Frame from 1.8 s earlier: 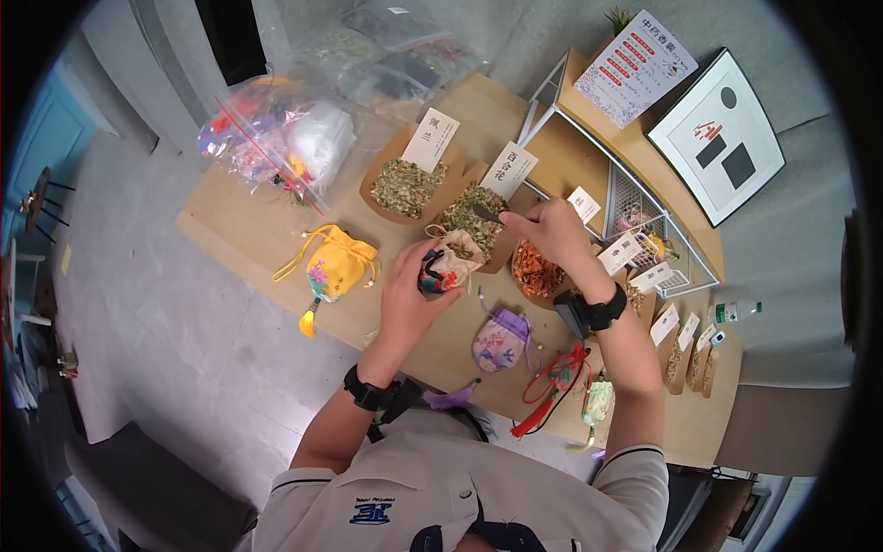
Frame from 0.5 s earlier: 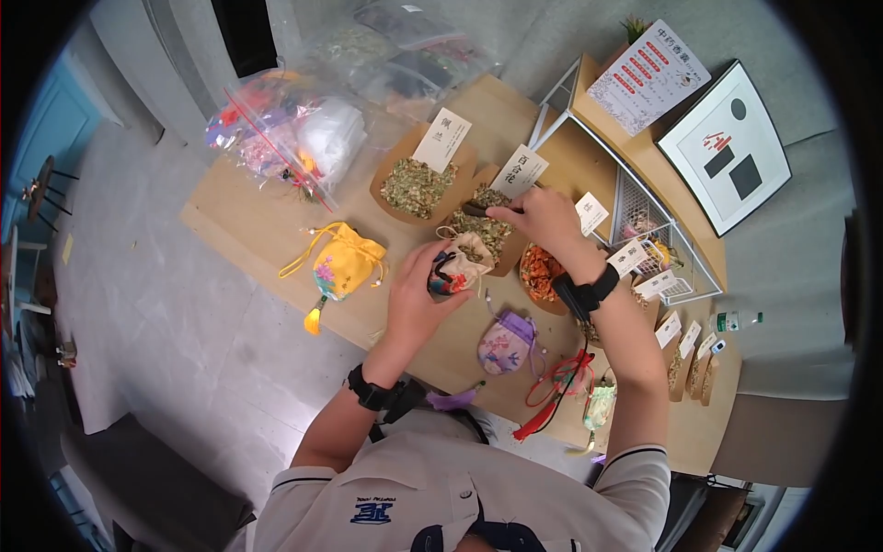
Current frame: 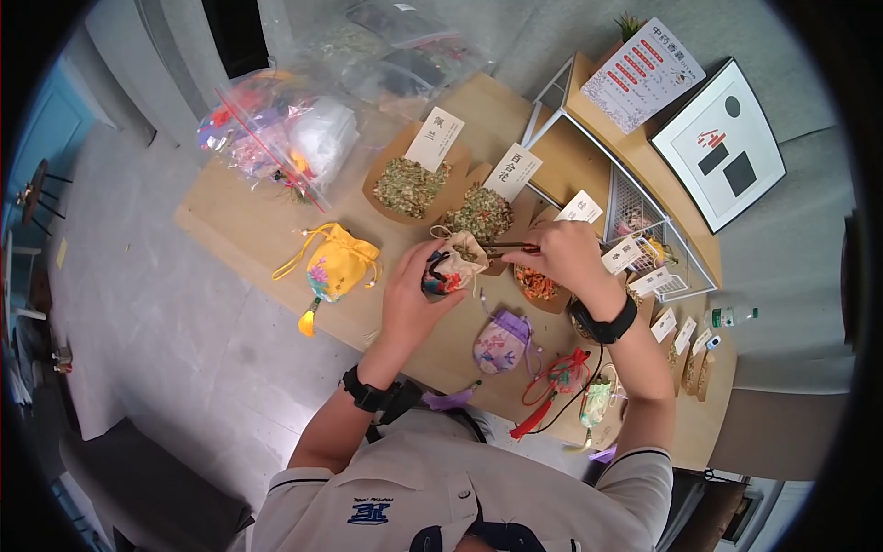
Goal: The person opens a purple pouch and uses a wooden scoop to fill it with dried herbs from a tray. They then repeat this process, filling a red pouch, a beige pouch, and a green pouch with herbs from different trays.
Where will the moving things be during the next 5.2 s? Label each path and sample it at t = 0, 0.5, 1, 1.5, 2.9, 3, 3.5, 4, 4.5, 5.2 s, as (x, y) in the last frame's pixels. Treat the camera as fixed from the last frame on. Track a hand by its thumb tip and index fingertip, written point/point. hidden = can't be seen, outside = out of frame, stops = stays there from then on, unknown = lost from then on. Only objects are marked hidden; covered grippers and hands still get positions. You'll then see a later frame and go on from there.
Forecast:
dark wooden tongs: (510, 248) (504, 230) (507, 241) (500, 243) (509, 219) (504, 210) (498, 234) (505, 240) (495, 238) (510, 239)
right hand: (506, 260)/(533, 248) (499, 239)/(530, 233) (503, 249)/(524, 239) (493, 247)/(524, 251) (507, 231)/(542, 234) (502, 219)/(531, 220) (497, 242)/(531, 240) (507, 251)/(542, 245) (488, 244)/(520, 250) (509, 246)/(539, 252)

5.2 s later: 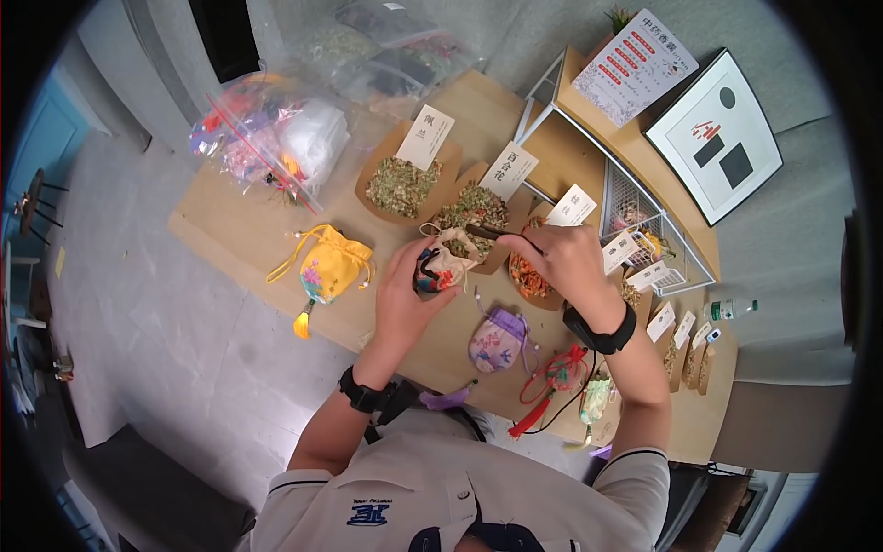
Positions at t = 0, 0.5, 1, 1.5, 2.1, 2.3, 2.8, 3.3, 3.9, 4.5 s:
dark wooden tongs: (502, 236) (497, 239) (480, 227) (514, 220) (498, 226) (491, 233) (495, 228) (502, 232) (475, 259) (465, 268)
right hand: (502, 243)/(532, 249) (495, 248)/(529, 255) (471, 236)/(505, 235) (513, 224)/(543, 232) (483, 237)/(510, 232) (484, 241)/(519, 242) (496, 233)/(529, 240) (503, 240)/(535, 242) (474, 274)/(516, 269) (468, 285)/(507, 275)

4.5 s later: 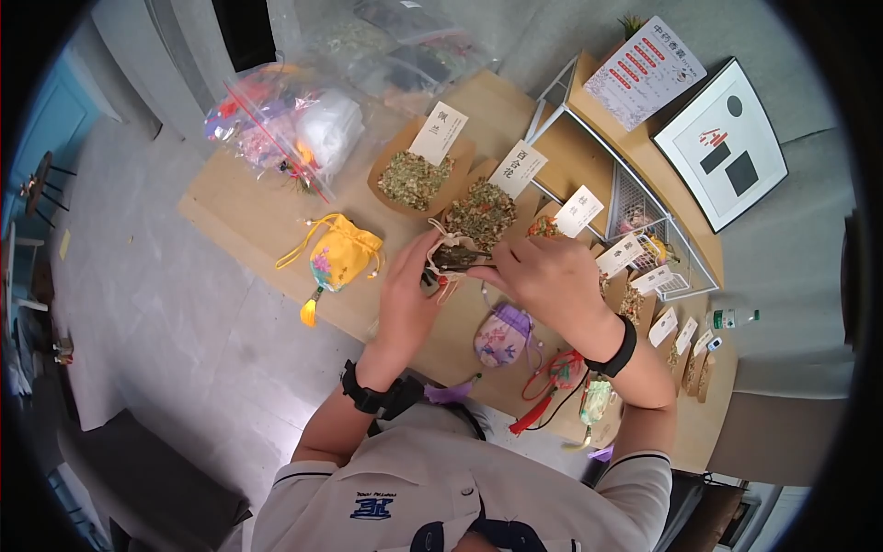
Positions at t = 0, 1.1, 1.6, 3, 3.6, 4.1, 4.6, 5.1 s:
dark wooden tongs: (475, 259) (520, 229) (511, 232) (499, 243) (507, 248) (502, 248) (510, 232) (502, 247)
right hand: (477, 276)/(516, 267) (522, 232)/(549, 232) (497, 242)/(526, 244) (500, 251)/(528, 246) (504, 245)/(541, 244) (495, 251)/(532, 250) (508, 236)/(544, 246) (501, 251)/(537, 258)

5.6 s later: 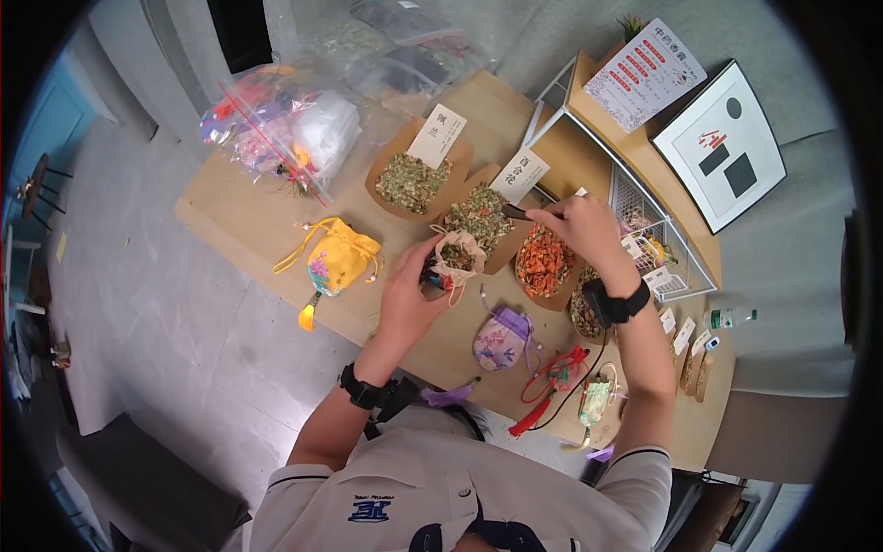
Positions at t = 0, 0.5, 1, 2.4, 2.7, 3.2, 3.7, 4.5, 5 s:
dark wooden tongs: (528, 214) (519, 226) (500, 235) (502, 238) (511, 201) (501, 228) (493, 233) (496, 251) (508, 218)
right hand: (530, 217)/(552, 221) (518, 229)/(544, 228) (489, 238)/(515, 236) (506, 246)/(530, 235) (509, 202)/(537, 210) (486, 237)/(518, 232) (487, 240)/(519, 245) (494, 264)/(542, 263) (505, 231)/(544, 236)

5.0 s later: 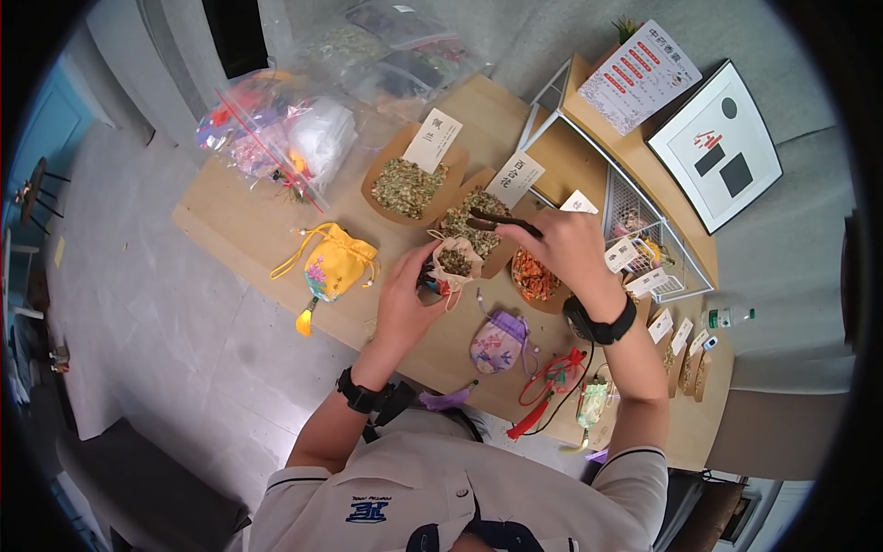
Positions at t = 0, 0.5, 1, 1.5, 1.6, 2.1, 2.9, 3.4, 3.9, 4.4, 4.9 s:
dark wooden tongs: (504, 222) (483, 232) (507, 246) (489, 233) (487, 232) (486, 234) (492, 263) (513, 214) (491, 230) (487, 242) (495, 237)
right hand: (500, 235)/(539, 239) (477, 241)/(515, 246) (507, 256)/(544, 249) (481, 242)/(519, 242) (477, 241)/(515, 242) (475, 236)/(506, 245) (488, 272)/(531, 279) (511, 216)/(540, 225) (482, 232)/(511, 234) (479, 248)/(516, 249) (495, 240)/(528, 247)

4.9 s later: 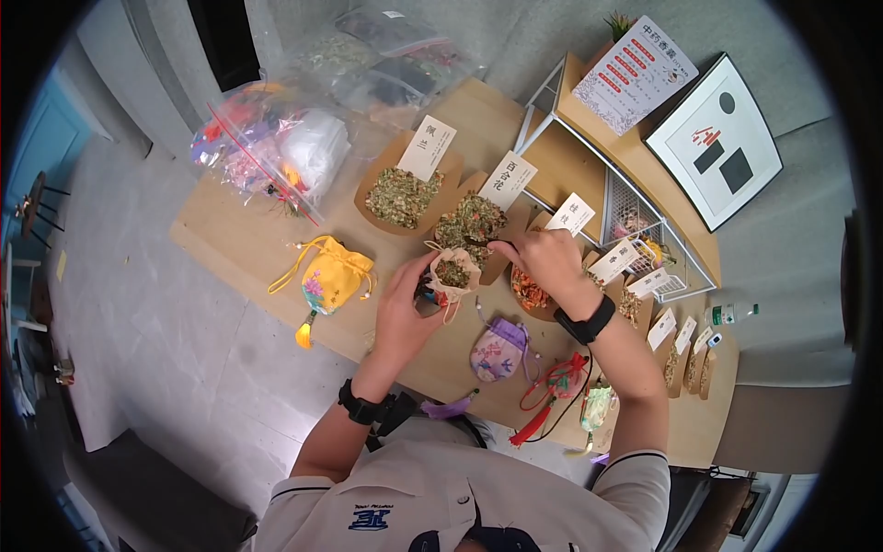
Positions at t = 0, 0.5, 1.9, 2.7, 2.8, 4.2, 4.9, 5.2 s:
dark wooden tongs: (493, 244) (498, 257) (487, 274) (485, 240) (493, 239) (498, 228) (492, 264) (511, 249)
right hand: (492, 247)/(526, 254) (501, 264)/(542, 270) (494, 291)/(535, 275) (475, 247)/(507, 238) (487, 250)/(517, 238) (498, 227)/(526, 232) (494, 272)/(520, 258) (511, 244)/(550, 246)

